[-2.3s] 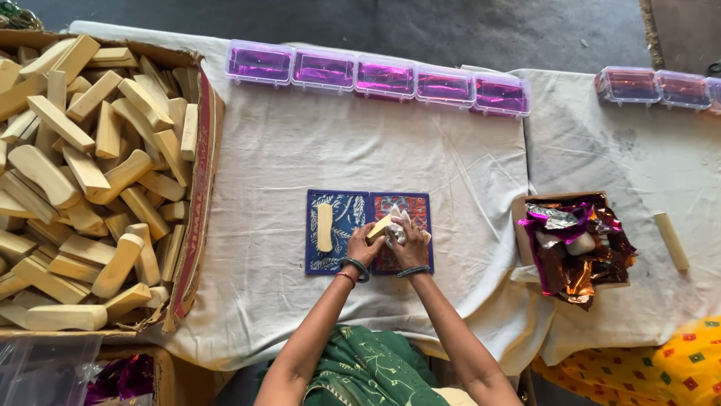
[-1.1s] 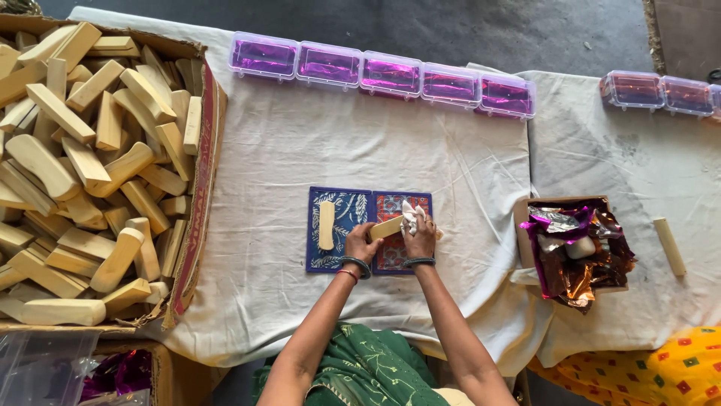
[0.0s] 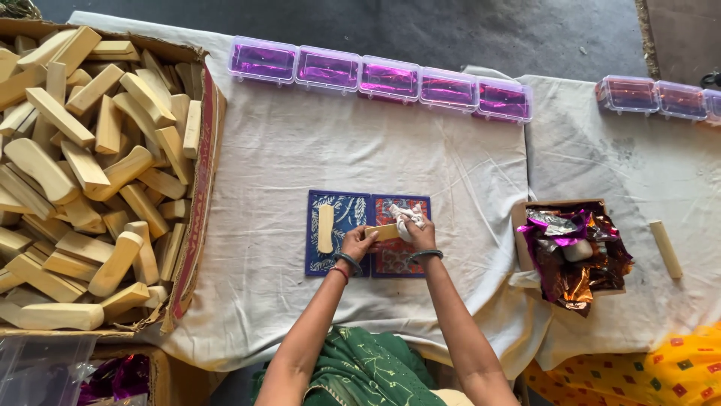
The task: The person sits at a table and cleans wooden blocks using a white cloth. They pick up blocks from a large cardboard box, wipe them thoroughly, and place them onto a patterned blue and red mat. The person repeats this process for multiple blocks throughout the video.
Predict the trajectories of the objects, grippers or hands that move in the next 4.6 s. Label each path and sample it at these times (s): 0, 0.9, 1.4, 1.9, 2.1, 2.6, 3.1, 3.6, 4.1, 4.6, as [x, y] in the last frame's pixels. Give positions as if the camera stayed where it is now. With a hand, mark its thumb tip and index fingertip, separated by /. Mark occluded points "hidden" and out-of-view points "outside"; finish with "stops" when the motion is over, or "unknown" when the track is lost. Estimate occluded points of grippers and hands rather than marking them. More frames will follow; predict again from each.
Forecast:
crumpled white cloth: [407, 219] [422, 244] [400, 224] [403, 240] [407, 248] [393, 240] [391, 239] [399, 213] [399, 216] [402, 230]
right hand: [403, 216]/[403, 212] [418, 241]/[421, 237] [394, 224]/[400, 214] [394, 241]/[401, 235] [400, 246]/[409, 239] [380, 246]/[384, 233] [384, 235]/[389, 230] [387, 214]/[393, 205] [388, 220]/[395, 208] [393, 236]/[398, 223]

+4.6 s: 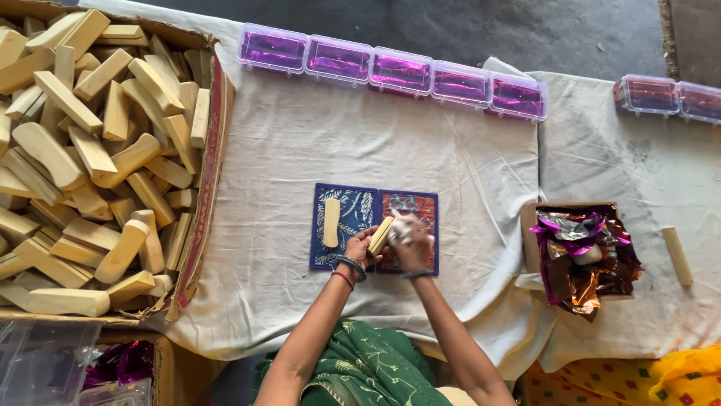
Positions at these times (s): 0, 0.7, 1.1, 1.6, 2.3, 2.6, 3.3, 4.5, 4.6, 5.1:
crumpled white cloth: [403, 228] [420, 221] [388, 244] [400, 226] [427, 224] [409, 224] [385, 227] [398, 220] [407, 219] [416, 227]
left hand: [371, 234]/[377, 227] [384, 230]/[391, 235] [376, 225]/[386, 231] [383, 222]/[393, 232] [387, 242]/[382, 226] [379, 243]/[378, 227] [374, 238]/[375, 228] [383, 233]/[381, 202] [378, 238]/[375, 206] [395, 232]/[394, 219]
right hand: [394, 233]/[400, 220] [411, 217]/[412, 212] [383, 254]/[386, 236] [394, 229]/[400, 216] [423, 219]/[432, 215] [395, 230]/[401, 217] [377, 243]/[380, 227] [394, 223]/[400, 214] [403, 221]/[410, 214] [410, 226]/[419, 217]

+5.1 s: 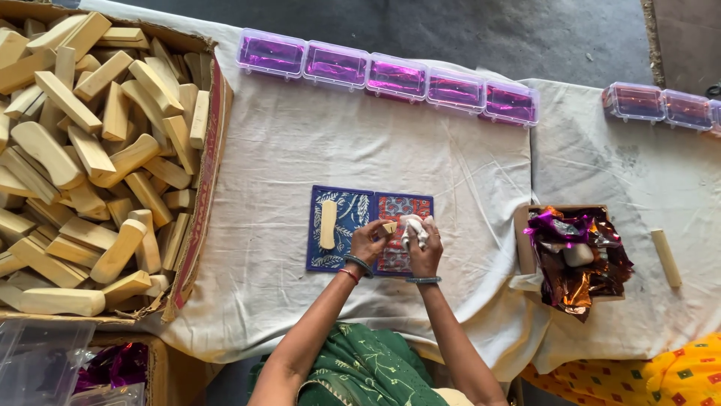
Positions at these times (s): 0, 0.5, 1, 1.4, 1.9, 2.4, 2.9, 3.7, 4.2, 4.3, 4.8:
pale wooden block: [388, 229] [388, 232] [369, 237] [376, 231] stops
crumpled white cloth: [413, 230] [399, 224] [392, 237] [394, 233] [394, 209] [400, 213] [418, 218] [397, 222] [398, 249] [405, 238] [390, 251]
left hand: [393, 235]/[391, 222] [387, 239]/[390, 224] [375, 249]/[361, 229] [370, 237]/[377, 233] [374, 240]/[379, 232] [377, 243]/[377, 230] [377, 245]/[373, 219] [371, 249]/[368, 232] [373, 245]/[368, 227] [376, 252]/[371, 224] [370, 254]/[371, 229]
right hand: [407, 229]/[416, 220] [396, 220]/[403, 214] [383, 240]/[391, 228] [384, 234]/[394, 225] [385, 216]/[390, 206] [398, 216]/[404, 206] [415, 218]/[424, 212] [389, 221]/[394, 214] [391, 248]/[402, 235] [398, 240]/[410, 229] [377, 259]/[382, 243]

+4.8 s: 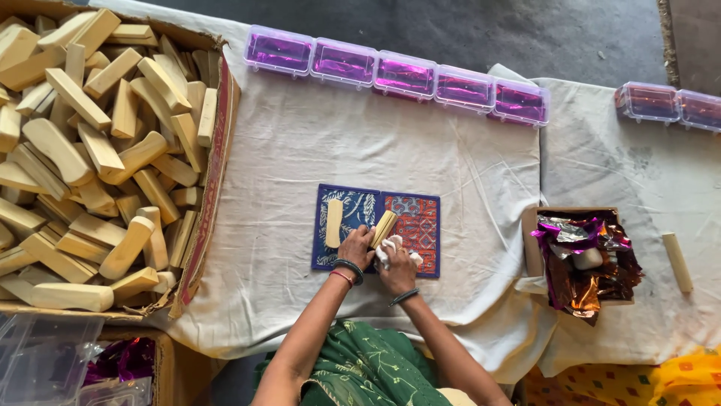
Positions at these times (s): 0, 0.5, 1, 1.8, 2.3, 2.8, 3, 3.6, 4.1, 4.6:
crumpled white cloth: [393, 249] [394, 239] [391, 242] [389, 224] [398, 214] [401, 213] [393, 230] [423, 236] [397, 211] [380, 200]
left hand: [373, 252]/[375, 228] [374, 252]/[374, 227] [369, 251]/[374, 228] [376, 252]/[374, 232] [375, 252]/[373, 228] [376, 251]/[374, 227] [373, 250]/[372, 227] [374, 234]/[371, 216] [367, 229]/[367, 216] [377, 235]/[367, 213]
right hand: [381, 258]/[386, 242] [385, 252]/[380, 236] [380, 254]/[375, 243] [379, 235]/[379, 225] [389, 222]/[390, 210] [394, 221]/[395, 208] [389, 242]/[385, 228] [419, 238]/[425, 228] [388, 229]/[387, 211] [370, 205]/[373, 195]

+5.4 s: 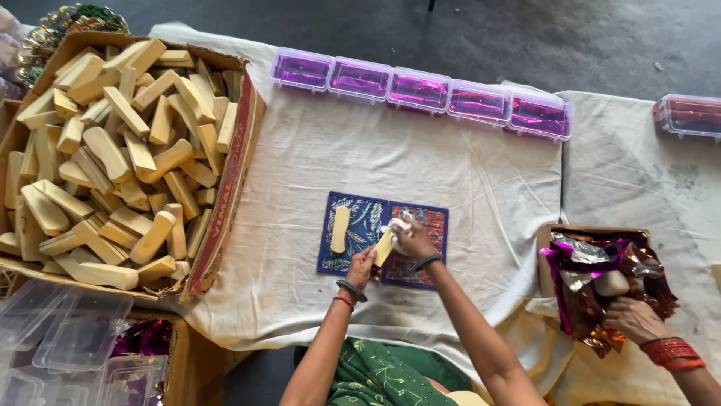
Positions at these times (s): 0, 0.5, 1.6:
pale wooden block: [384, 247] [394, 242] [397, 257]
crumpled white cloth: [399, 230] [403, 263] [416, 240]
left hand: [375, 249]/[383, 246] [390, 251]/[398, 249] [387, 246]/[406, 263]
right hand: [393, 226]/[397, 216] [394, 266]/[405, 246] [408, 235]/[404, 230]

